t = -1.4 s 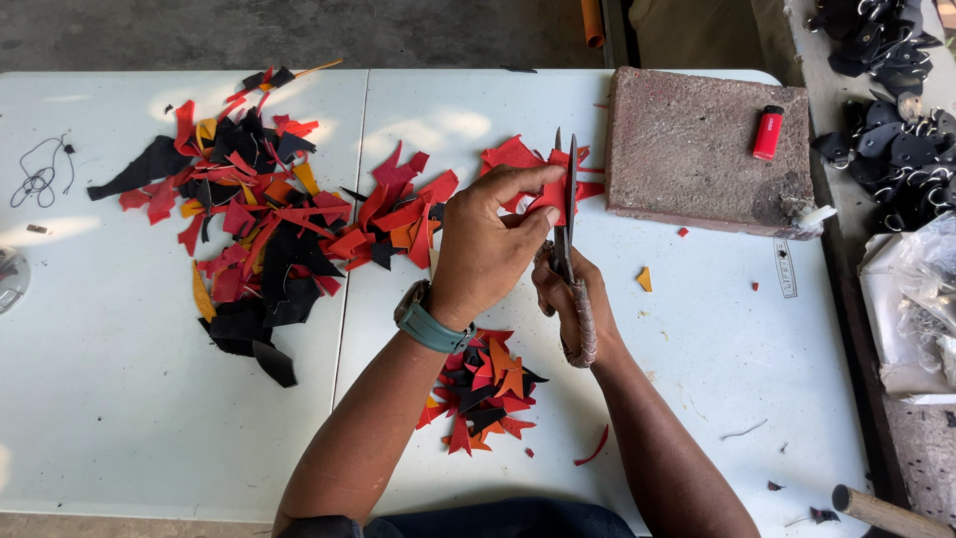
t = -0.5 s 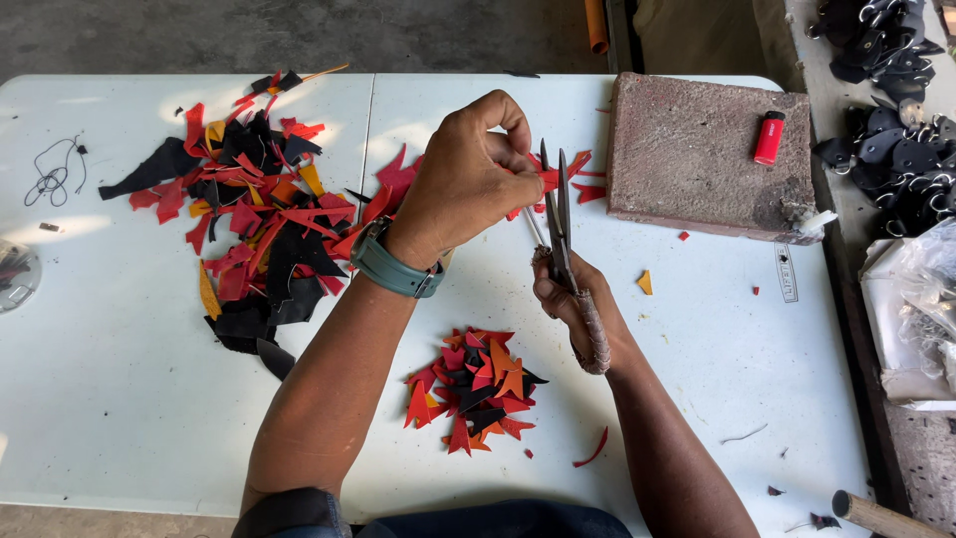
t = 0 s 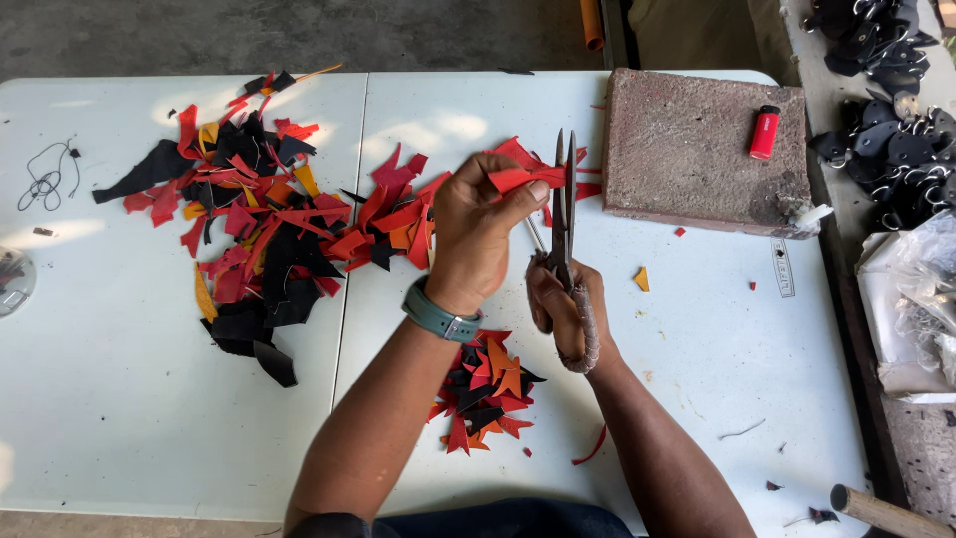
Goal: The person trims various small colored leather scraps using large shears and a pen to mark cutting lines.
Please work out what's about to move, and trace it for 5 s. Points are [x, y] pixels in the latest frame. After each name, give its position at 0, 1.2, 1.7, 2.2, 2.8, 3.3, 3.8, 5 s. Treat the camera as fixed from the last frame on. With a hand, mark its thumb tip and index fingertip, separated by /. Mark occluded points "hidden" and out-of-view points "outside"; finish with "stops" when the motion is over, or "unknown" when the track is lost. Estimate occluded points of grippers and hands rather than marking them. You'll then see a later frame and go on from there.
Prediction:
large shears with wrapped handles: [562, 254] [559, 256] [564, 254] [566, 252] [559, 256] [565, 249] [572, 254] [643, 230]
small red leather piece: [529, 178] [543, 152] [554, 162] [546, 162] [544, 159] [561, 186] [578, 189] [564, 240]
left hand: [547, 187]/[529, 169] [551, 175]/[542, 141] [563, 191]/[556, 156] [552, 188]/[547, 155] [543, 165]/[532, 141] [560, 188]/[556, 183] [569, 194]/[572, 185] [569, 250]/[563, 208]
right hand: [536, 269]/[535, 297] [528, 273]/[532, 289] [529, 272]/[529, 264] [537, 269]/[544, 283] [532, 277]/[537, 293] [540, 285]/[542, 291] [540, 270]/[544, 288] [576, 251]/[594, 252]

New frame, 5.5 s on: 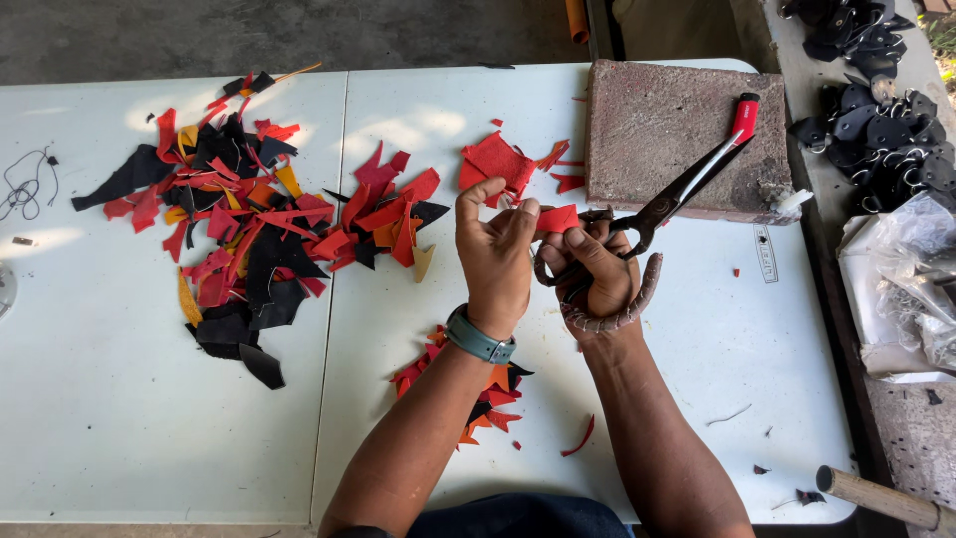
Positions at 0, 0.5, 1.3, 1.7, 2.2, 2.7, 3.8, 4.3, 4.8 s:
large shears with wrapped handles: [648, 220] [655, 221] [551, 246] [552, 244] [554, 249] [551, 253] [571, 249] [585, 241] [587, 233]
small red leather piece: [556, 220] [557, 220] [544, 165] [544, 167] [531, 164] [523, 164] [571, 184] [590, 178] [583, 173]
left hand: [534, 207]/[509, 187] [554, 226]/[543, 202] [533, 159]/[528, 150] [532, 163]/[528, 154] [524, 159]/[519, 151] [520, 157]/[516, 143] [561, 193]/[551, 194] [572, 190]/[562, 196] [562, 175]/[557, 172]
right hand: [577, 231]/[592, 235] [582, 233]/[595, 237] [514, 271]/[520, 261] [516, 268]/[524, 270] [524, 273]/[535, 278] [527, 274]/[530, 281] [539, 270]/[547, 278] [554, 256]/[557, 270] [563, 256]/[569, 265]

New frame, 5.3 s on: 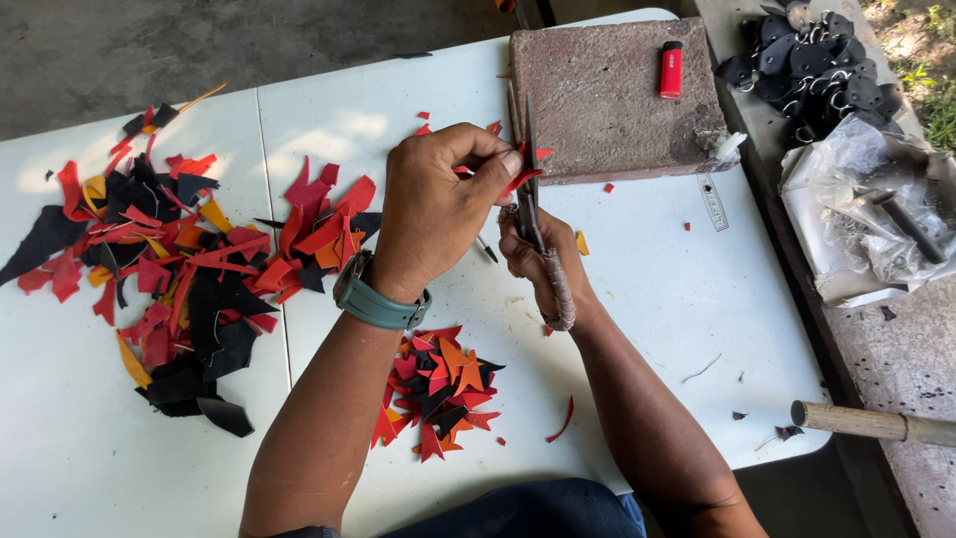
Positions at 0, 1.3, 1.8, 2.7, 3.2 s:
large shears with wrapped handles: [530, 214] [577, 172] [551, 183] [526, 198] [481, 219]
small red leather piece: [515, 173] [503, 238] [492, 237] [471, 252] [446, 279]
small heap of mostly red leather scraps: [324, 224] [324, 224] [326, 218] [327, 195] [327, 195]
left hand: [512, 155]/[508, 164] [496, 232]/[493, 204] [407, 266]/[400, 238] [464, 252]/[461, 240] [431, 275]/[432, 269]
right hand: [503, 242]/[511, 243] [512, 229]/[534, 224] [502, 224]/[527, 222] [487, 239]/[508, 235] [454, 267]/[472, 263]

